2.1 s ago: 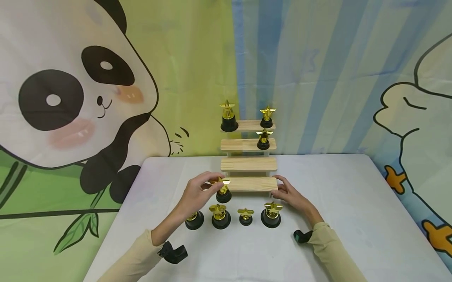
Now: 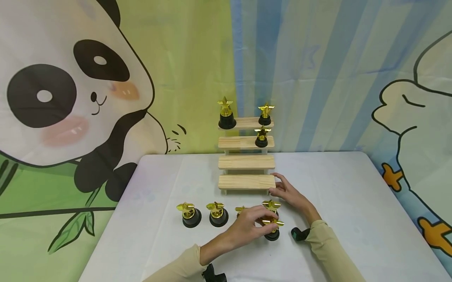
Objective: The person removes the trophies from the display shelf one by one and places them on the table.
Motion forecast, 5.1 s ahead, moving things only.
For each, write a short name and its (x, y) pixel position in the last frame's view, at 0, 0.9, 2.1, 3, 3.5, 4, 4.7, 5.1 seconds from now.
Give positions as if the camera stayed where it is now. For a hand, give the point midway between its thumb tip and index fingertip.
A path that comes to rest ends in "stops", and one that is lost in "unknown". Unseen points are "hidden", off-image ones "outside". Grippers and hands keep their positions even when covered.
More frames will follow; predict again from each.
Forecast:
small gold star trophy: (271, 230) (275, 236) (276, 239) stops
left hand: (277, 226) (281, 235) (281, 239) (280, 239) (275, 233) (265, 210) (253, 154) (252, 128)

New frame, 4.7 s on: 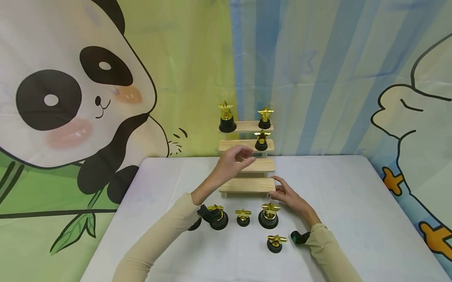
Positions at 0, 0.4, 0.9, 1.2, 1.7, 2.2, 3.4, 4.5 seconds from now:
small gold star trophy: (261, 141) (261, 141) (261, 141) (261, 141) (262, 142) (261, 141) (246, 144) (250, 163)
left hand: (252, 156) (252, 131) (254, 130) (258, 133) (260, 136) (260, 136) (244, 138) (247, 158)

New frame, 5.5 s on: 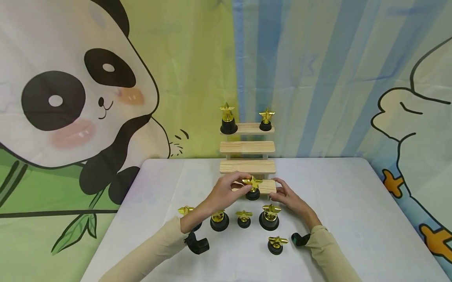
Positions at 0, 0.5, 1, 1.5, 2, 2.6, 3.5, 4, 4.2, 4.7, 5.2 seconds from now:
small gold star trophy: (252, 188) (252, 199) (251, 211) (252, 222) (252, 226) (253, 234) (253, 239) stops
left hand: (250, 184) (250, 196) (249, 207) (250, 219) (251, 223) (251, 231) (251, 237) (252, 239) (251, 240) stops

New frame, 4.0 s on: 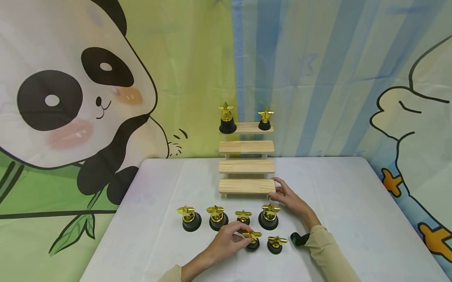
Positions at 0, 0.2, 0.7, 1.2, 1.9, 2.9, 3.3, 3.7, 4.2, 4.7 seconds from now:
left hand: (251, 239) (251, 240) (252, 241) (251, 242) (239, 210) (212, 119) (219, 106) (223, 103) (224, 107) (215, 108)

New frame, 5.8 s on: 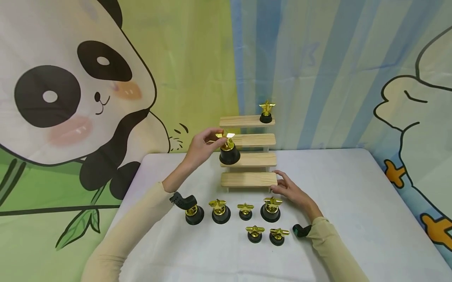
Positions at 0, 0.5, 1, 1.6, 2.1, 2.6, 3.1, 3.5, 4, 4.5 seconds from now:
large gold star trophy: (228, 149) (231, 166) (231, 187) (218, 207) (222, 226) (223, 233) stops
left hand: (223, 135) (227, 155) (228, 178) (214, 198) (218, 219) (219, 228) (222, 230) (221, 230) (219, 227) (217, 188)

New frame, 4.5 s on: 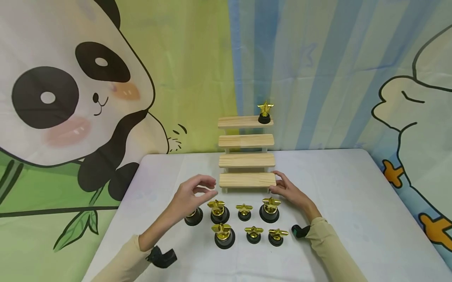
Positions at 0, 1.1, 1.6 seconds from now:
left hand: (215, 189) (242, 109) (257, 103)

